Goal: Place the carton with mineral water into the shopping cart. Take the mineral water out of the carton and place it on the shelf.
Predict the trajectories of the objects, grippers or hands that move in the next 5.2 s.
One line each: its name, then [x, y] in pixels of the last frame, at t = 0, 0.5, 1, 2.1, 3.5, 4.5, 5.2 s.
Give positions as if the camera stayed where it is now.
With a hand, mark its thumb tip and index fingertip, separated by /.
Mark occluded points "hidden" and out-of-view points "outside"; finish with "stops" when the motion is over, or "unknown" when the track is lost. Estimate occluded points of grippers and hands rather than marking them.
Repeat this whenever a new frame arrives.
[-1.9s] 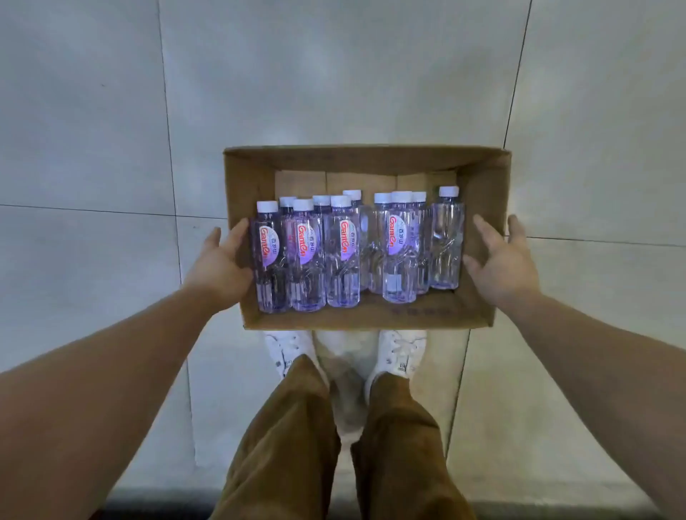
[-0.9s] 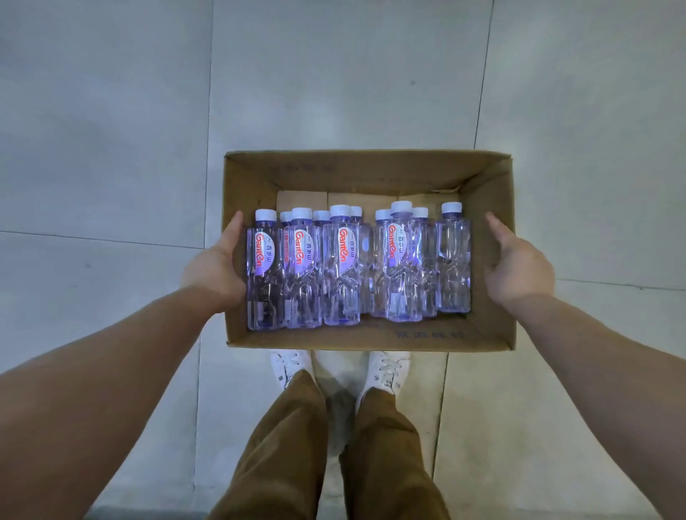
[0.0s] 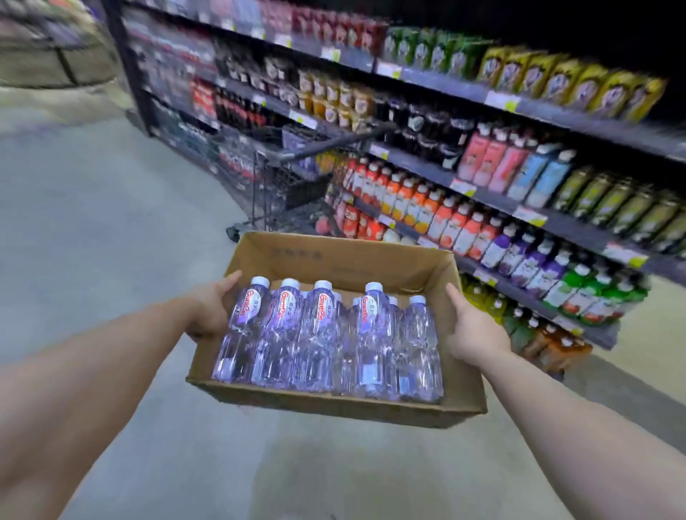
open cardboard carton: [343, 327] [136, 192] [107, 115] [228, 104] [268, 168] [268, 163] [268, 163]
Ganten mineral water bottle: [279, 335] [83, 204] [64, 127] [210, 102] [254, 169] [255, 166] [247, 160]
Ganten mineral water bottle: [373, 339] [166, 191] [129, 109] [240, 111] [273, 183] [273, 180] [264, 183]
Ganten mineral water bottle: [318, 337] [121, 198] [93, 119] [223, 105] [261, 172] stops
Ganten mineral water bottle: [242, 330] [45, 206] [32, 130] [199, 96] [248, 161] [250, 157] hidden
left hand: [236, 334]/[241, 268] outside/[27, 146] outside/[11, 83] [190, 92]/[210, 80] [246, 162]/[259, 152] [257, 162]/[260, 165] [248, 157]/[251, 160]
right hand: [456, 338]/[446, 280] [252, 179]/[241, 146] [192, 98]/[181, 79] [273, 113]/[282, 103] [291, 195]/[303, 189] [264, 171]/[275, 179] [254, 173]/[268, 186]

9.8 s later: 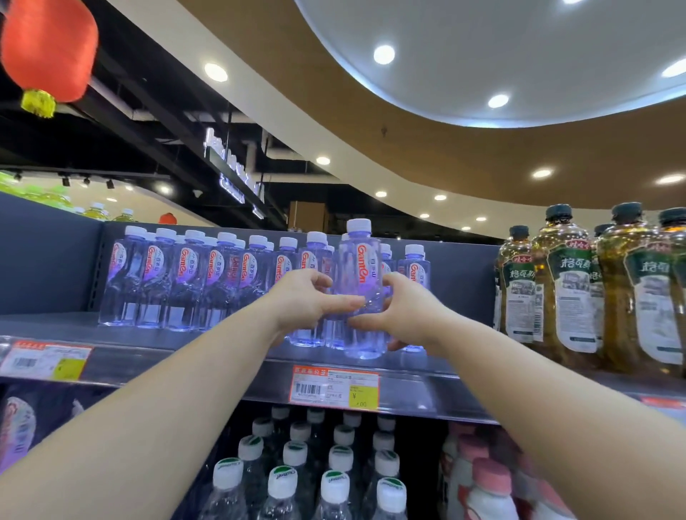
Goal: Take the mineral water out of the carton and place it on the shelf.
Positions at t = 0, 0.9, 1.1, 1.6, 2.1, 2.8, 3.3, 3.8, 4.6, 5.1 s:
left hand: [366, 306]/[337, 290] [334, 341]/[315, 310] [335, 341]/[316, 311] [439, 338]/[388, 325] outside unknown
right hand: [347, 321]/[367, 293] [366, 322]/[394, 300] [366, 321]/[397, 297] [485, 340]/[490, 322] unknown

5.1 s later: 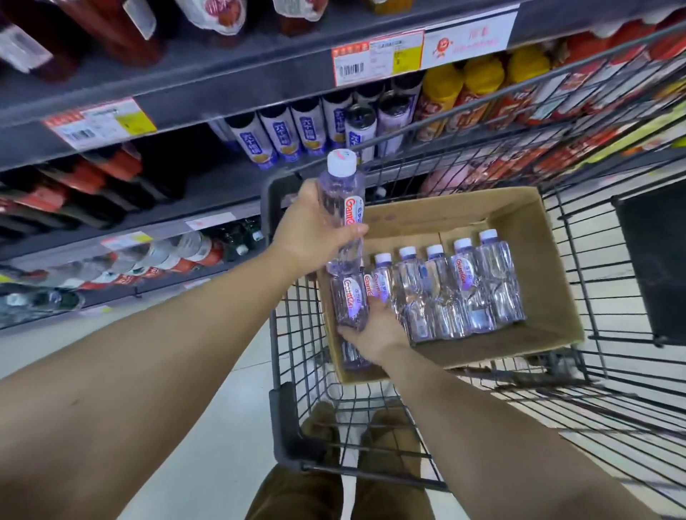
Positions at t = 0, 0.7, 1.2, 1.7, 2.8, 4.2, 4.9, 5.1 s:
Ganten mineral water bottle: [343, 214] [289, 171] hidden hidden hidden hidden hidden hidden
Ganten mineral water bottle: [352, 316] [411, 305] hidden hidden hidden hidden hidden hidden
left hand: [367, 230]/[336, 192] [341, 189]/[291, 109] unknown
right hand: [340, 327]/[367, 303] [385, 318]/[431, 287] unknown

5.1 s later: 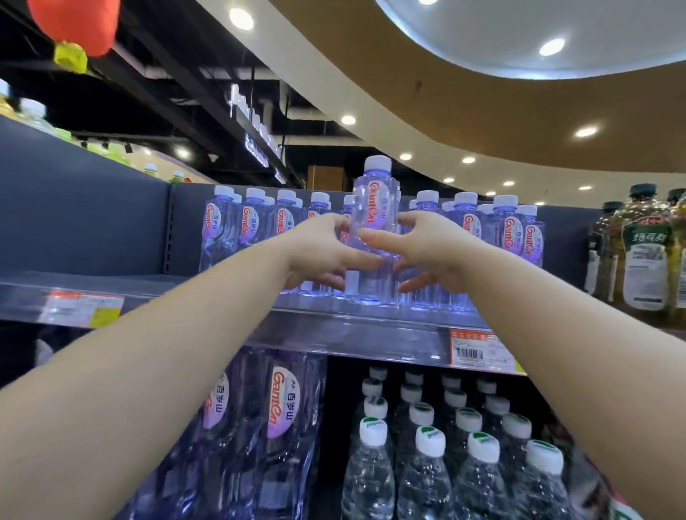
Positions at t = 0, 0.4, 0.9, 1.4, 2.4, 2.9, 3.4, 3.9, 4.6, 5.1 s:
Ganten mineral water bottle: [373, 231] [345, 243] [346, 243] [374, 246] hidden hidden hidden hidden hidden hidden
left hand: [380, 263]/[364, 236] [353, 268]/[326, 239] [352, 269]/[334, 256] [516, 271]/[461, 247] unknown
right hand: [359, 231]/[376, 224] [410, 254]/[424, 238] [426, 271]/[436, 255] [643, 308]/[635, 281] unknown

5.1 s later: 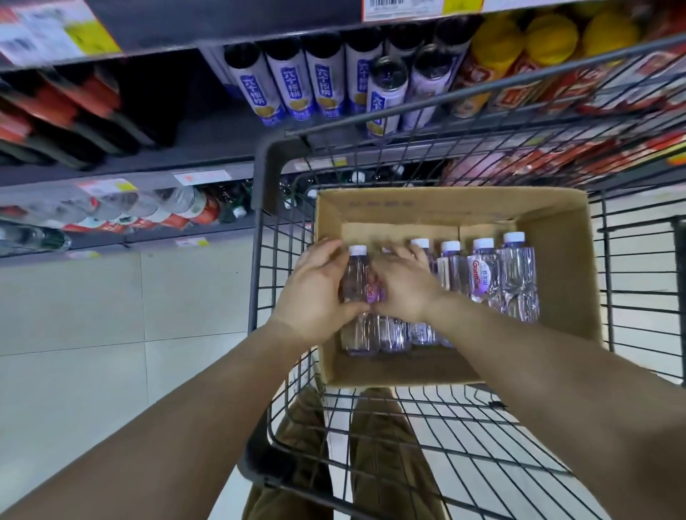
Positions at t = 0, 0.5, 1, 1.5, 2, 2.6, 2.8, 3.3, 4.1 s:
Ganten mineral water bottle: [359, 301] [364, 304] [363, 309] [339, 278] [343, 276] [345, 282] [233, 236] hidden hidden
Ganten mineral water bottle: [392, 306] [392, 306] [392, 306] [392, 306] [395, 304] [424, 281] [281, 244] hidden hidden
left hand: [370, 302]/[345, 239] [368, 307]/[347, 243] [369, 309]/[342, 239] [370, 301]/[344, 260] [368, 301]/[343, 262] [377, 318]/[347, 261] [239, 308]/[210, 207] unknown
right hand: [366, 306]/[373, 278] [356, 287]/[366, 252] [358, 280]/[367, 248] [393, 253]/[402, 223] [382, 290]/[400, 241] [420, 266]/[411, 181] [226, 197]/[244, 74] unknown

